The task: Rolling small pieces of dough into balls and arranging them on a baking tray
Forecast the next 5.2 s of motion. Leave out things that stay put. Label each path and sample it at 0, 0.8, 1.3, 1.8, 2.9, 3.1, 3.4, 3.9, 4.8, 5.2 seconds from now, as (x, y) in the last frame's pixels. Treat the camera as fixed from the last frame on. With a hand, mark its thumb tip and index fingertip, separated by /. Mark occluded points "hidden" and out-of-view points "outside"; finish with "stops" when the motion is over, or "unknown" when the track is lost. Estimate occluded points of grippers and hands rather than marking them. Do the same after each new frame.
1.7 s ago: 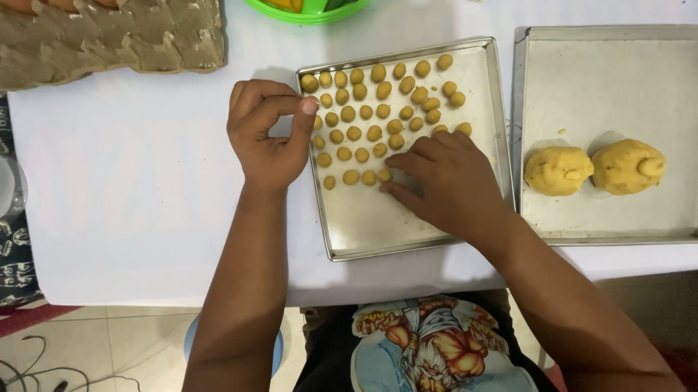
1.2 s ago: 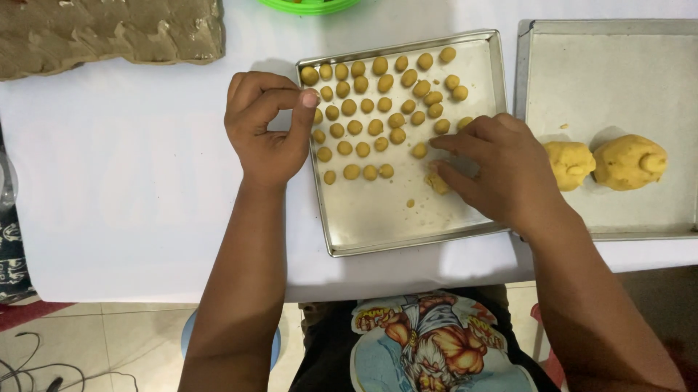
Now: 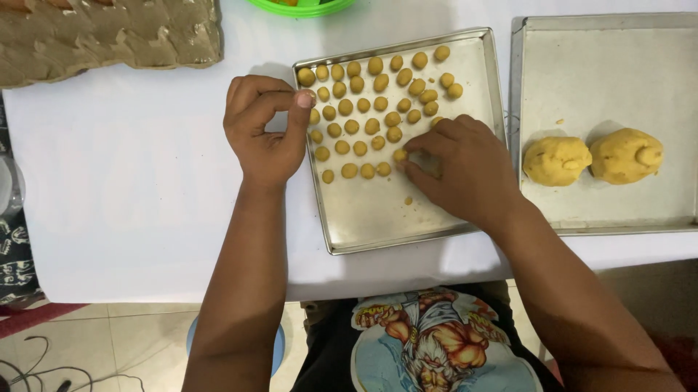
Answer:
small yellow dough ball: (413, 117) (413, 117) (413, 117) (417, 122) (417, 158) stops
small yellow dough ball: (436, 121) (436, 121) hidden hidden (436, 123) (432, 127) (411, 136) stops
right hand: (406, 164)/(410, 151) (399, 165)/(397, 144) (414, 148)/(409, 129) (423, 130)/(425, 116) (436, 133)/(449, 113) (437, 139)/(443, 123) (422, 146)/(418, 128) (428, 114)/(409, 91) (419, 85)/(411, 67) (390, 64)/(396, 60)

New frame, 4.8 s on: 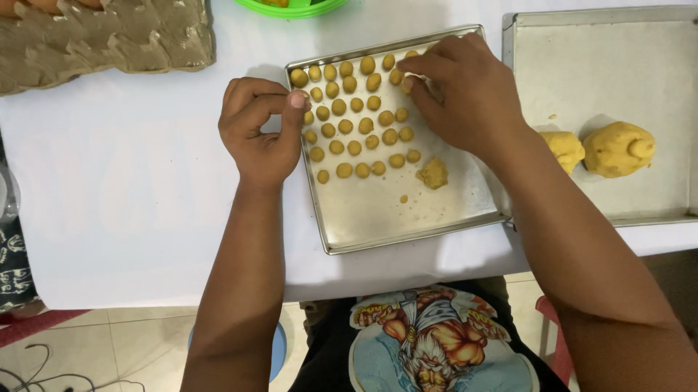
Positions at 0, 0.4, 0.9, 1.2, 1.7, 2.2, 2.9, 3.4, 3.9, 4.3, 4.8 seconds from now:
small yellow dough ball: (424, 105) (424, 105) (424, 105) (424, 105) (424, 105) (424, 105) (424, 105) (422, 107) (431, 97) (431, 137) (433, 143)
right hand: (413, 82)/(404, 64) (384, 62)/(390, 58) (407, 43)/(411, 38) (405, 81)/(408, 73) (421, 92)/(416, 85) (417, 81)/(413, 66) (437, 88)/(424, 67) (433, 122)/(426, 102) (431, 105)/(442, 84) (437, 145)/(437, 130) (446, 150)/(440, 136)

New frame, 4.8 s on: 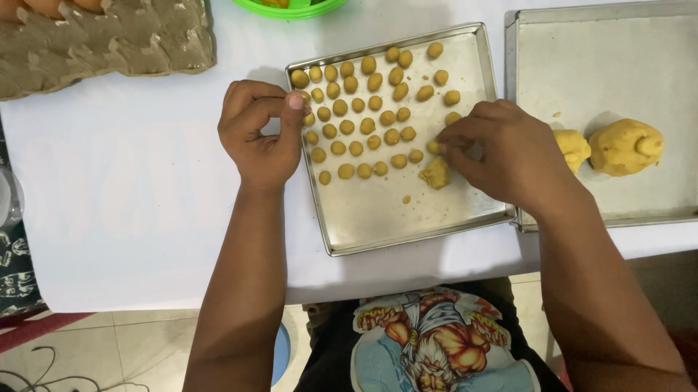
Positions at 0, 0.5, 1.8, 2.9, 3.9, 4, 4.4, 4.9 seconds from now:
small yellow dough ball: (441, 77) (441, 77) (441, 77) (441, 77) (420, 91) stops
small yellow dough ball: (453, 119) (451, 122) (431, 128) stops
right hand: (447, 152)/(442, 138) (457, 129)/(453, 108) (455, 127)/(440, 113) (458, 93)/(453, 62) (438, 101)/(421, 86) (439, 103)/(420, 87) (449, 91)/(432, 71) (432, 83)/(422, 71)

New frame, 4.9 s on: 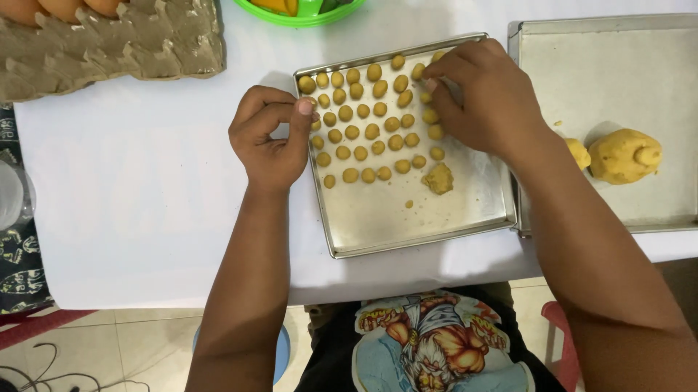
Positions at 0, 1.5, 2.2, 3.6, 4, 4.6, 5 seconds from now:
right hand: (438, 87)/(428, 75) (467, 122)/(459, 103) (457, 129)/(455, 117) (455, 135)/(452, 106) (453, 130)/(454, 102) stops

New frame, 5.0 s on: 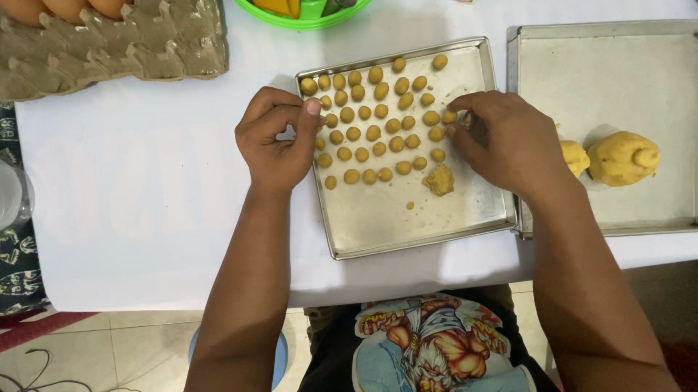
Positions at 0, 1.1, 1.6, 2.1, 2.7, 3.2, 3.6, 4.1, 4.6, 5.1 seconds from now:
left hand: (313, 101)/(320, 121) (320, 98)/(318, 132) (319, 98)/(322, 131) (321, 99)/(320, 133) (321, 98)/(323, 131) (324, 100)/(321, 135) (325, 99)/(322, 134) (325, 100)/(317, 138) (325, 104)/(329, 124) (324, 105)/(325, 128)
right hand: (453, 130)/(454, 108) (453, 124)/(454, 105) (455, 126)/(452, 107) (456, 123)/(453, 105) (454, 122)/(454, 105) (453, 121)/(452, 104) (454, 120)/(451, 103) (452, 119)/(448, 101) (455, 112)/(451, 90) (457, 128)/(451, 110)

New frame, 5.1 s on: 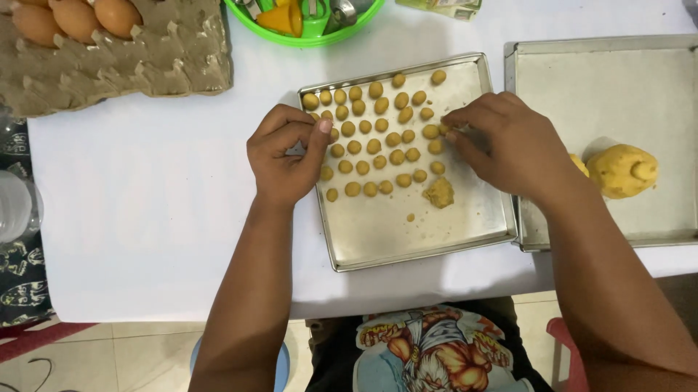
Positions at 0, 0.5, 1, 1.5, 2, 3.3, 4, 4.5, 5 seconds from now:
irregular lump of yellow dough: (438, 193) (438, 193) (438, 193) (438, 193) (438, 193) (445, 193) (464, 242) (354, 209) (310, 202)
small yellow dough ball: (438, 77) (438, 77) (438, 77) (435, 79) (416, 86) stops
left hand: (325, 120)/(325, 141) (325, 119)/(331, 134) (325, 119)/(329, 136) (323, 118)/(328, 135) (324, 119)/(328, 136) (328, 118)/(332, 145) (464, 255)/(460, 233) (362, 218)/(349, 196) (318, 209)/(302, 192)
right hand: (455, 141)/(450, 123) (462, 146)/(452, 125) (460, 123)/(455, 100) (446, 99)/(439, 79) (432, 107)/(417, 80) (450, 217)/(451, 180) (458, 247)/(457, 225) (470, 151)/(465, 128) (452, 135)/(443, 119)

